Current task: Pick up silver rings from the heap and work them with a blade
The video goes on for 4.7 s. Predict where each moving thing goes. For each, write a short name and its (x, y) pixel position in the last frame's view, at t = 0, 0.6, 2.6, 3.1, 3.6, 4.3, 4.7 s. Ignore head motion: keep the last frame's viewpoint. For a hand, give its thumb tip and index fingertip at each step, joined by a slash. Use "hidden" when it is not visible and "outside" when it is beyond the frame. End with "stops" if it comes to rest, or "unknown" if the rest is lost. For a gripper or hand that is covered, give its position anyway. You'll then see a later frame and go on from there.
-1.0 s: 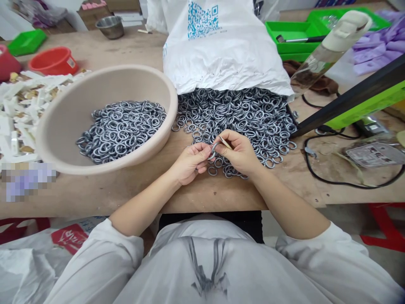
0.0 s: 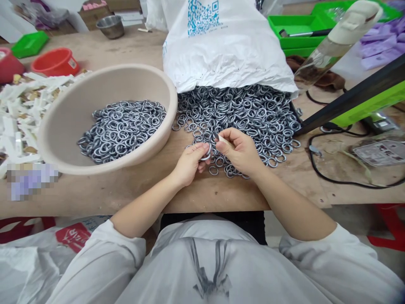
small white-handled blade: (222, 139) (210, 155) (228, 131) (225, 131) (271, 117) (245, 136) (282, 145)
right hand: (213, 144)/(215, 146) (206, 156)/(215, 160) (227, 130)/(226, 127) (224, 125)/(225, 127) (273, 119)/(271, 112) (249, 133)/(239, 119) (284, 147)/(278, 133)

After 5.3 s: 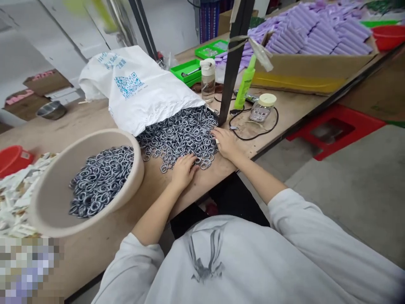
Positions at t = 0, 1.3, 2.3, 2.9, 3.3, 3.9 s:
small white-handled blade: (217, 141) (194, 164) (191, 176) (185, 175) (187, 181) (185, 189)
bunch of silver rings: hidden (190, 176) (177, 187) (179, 182) (181, 183) (181, 188)
left hand: (198, 166)/(198, 158) (188, 170)/(193, 183) (177, 182)/(181, 183) (176, 179)/(181, 184) (176, 181)/(184, 189) (177, 180)/(182, 192)
right hand: (217, 140)/(211, 132) (185, 167)/(187, 171) (189, 178)/(191, 176) (176, 181)/(184, 187) (181, 187)/(178, 183) (183, 191)/(195, 194)

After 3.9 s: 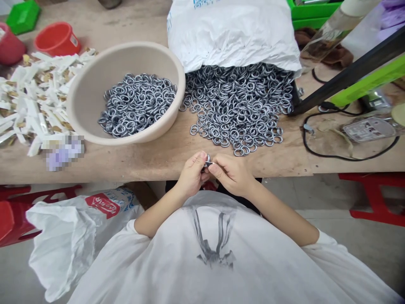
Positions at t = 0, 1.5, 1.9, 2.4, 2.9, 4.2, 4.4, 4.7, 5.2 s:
small white-handled blade: (211, 165) (223, 152) (218, 157) (214, 159) (229, 149) (214, 162) (215, 160) (227, 150) (231, 153)
left hand: (209, 151)/(205, 165) (215, 153)/(213, 161) (209, 150)/(207, 162) (212, 152)/(209, 164) (209, 152)/(209, 158) (213, 153)/(206, 158) (214, 157)/(206, 159) (217, 157)/(208, 161) (216, 155)/(216, 158)
right hand: (209, 166)/(217, 176) (210, 161)/(213, 153) (214, 159)/(218, 164) (213, 157)/(223, 165) (215, 153)/(221, 155) (209, 166)/(214, 171) (215, 158)/(221, 167) (220, 149)/(222, 151) (218, 153)/(214, 157)

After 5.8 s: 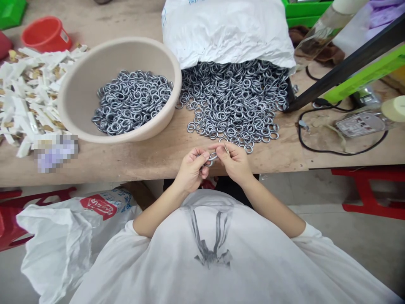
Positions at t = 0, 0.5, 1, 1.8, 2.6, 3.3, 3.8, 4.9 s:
small white-handled blade: (227, 150) (215, 160) (229, 141) (221, 149) (212, 162) (191, 125) (210, 148) (212, 141)
bunch of silver rings: (210, 159) (210, 157) (202, 161) (205, 157) (205, 162) (179, 163) (194, 159) (181, 150)
left hand: (213, 152)/(204, 156) (213, 153)/(207, 153) (206, 155)/(206, 152) (209, 149)/(206, 156) (211, 154)/(204, 164) (182, 154)/(184, 152) (200, 149)/(198, 159) (176, 143)/(180, 155)
right hand: (216, 150)/(210, 155) (209, 164)/(216, 169) (219, 140)/(226, 146) (209, 152)/(210, 154) (209, 158)/(220, 169) (191, 128)/(193, 125) (202, 153)/(193, 148) (206, 144)/(213, 153)

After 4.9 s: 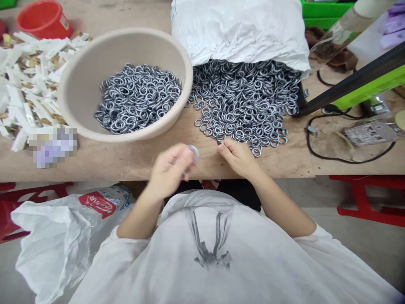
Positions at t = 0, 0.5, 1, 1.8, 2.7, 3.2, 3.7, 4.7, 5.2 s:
small white-handled blade: (220, 144) (222, 146) (232, 149) (222, 163) (207, 130) (221, 145) (225, 151) (213, 135) (217, 141)
bunch of silver rings: hidden hidden (221, 150) (218, 158) (195, 159) (209, 149) (209, 158) (211, 167) (204, 156)
left hand: (189, 146)/(190, 158) (202, 127)/(206, 124) (220, 142)/(218, 147) (221, 154)/(214, 167) (197, 156)/(200, 155) (211, 149)/(214, 151) (210, 149)/(206, 170) (213, 164)/(215, 170) (203, 147)/(206, 155)
right hand: (214, 146)/(220, 155) (219, 150)/(215, 146) (221, 154)/(217, 141) (221, 169)/(224, 173) (212, 130)/(211, 132) (209, 143)/(221, 156) (215, 155)/(216, 159) (209, 139)/(214, 137) (206, 144)/(208, 153)

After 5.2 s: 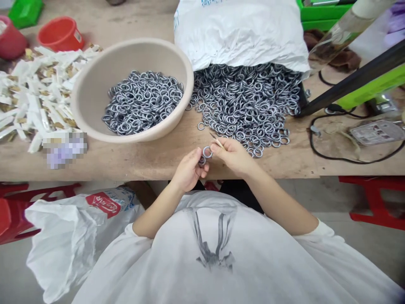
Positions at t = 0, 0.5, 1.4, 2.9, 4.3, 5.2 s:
small white-handled blade: (218, 141) (218, 150) (210, 158) (211, 164) (199, 130) (210, 160)
bunch of silver rings: (205, 155) (209, 163) (204, 160) (206, 162) (185, 164) (203, 164)
left hand: (204, 147)/(207, 155) (215, 152)/(210, 165) (211, 152)/(205, 165) (207, 150)/(204, 166) (188, 148)/(192, 154) (206, 150)/(204, 165)
right hand: (206, 144)/(210, 153) (210, 151)/(209, 153) (207, 157)/(214, 167) (208, 167)/(219, 175) (200, 133)/(200, 136) (206, 162)/(215, 168)

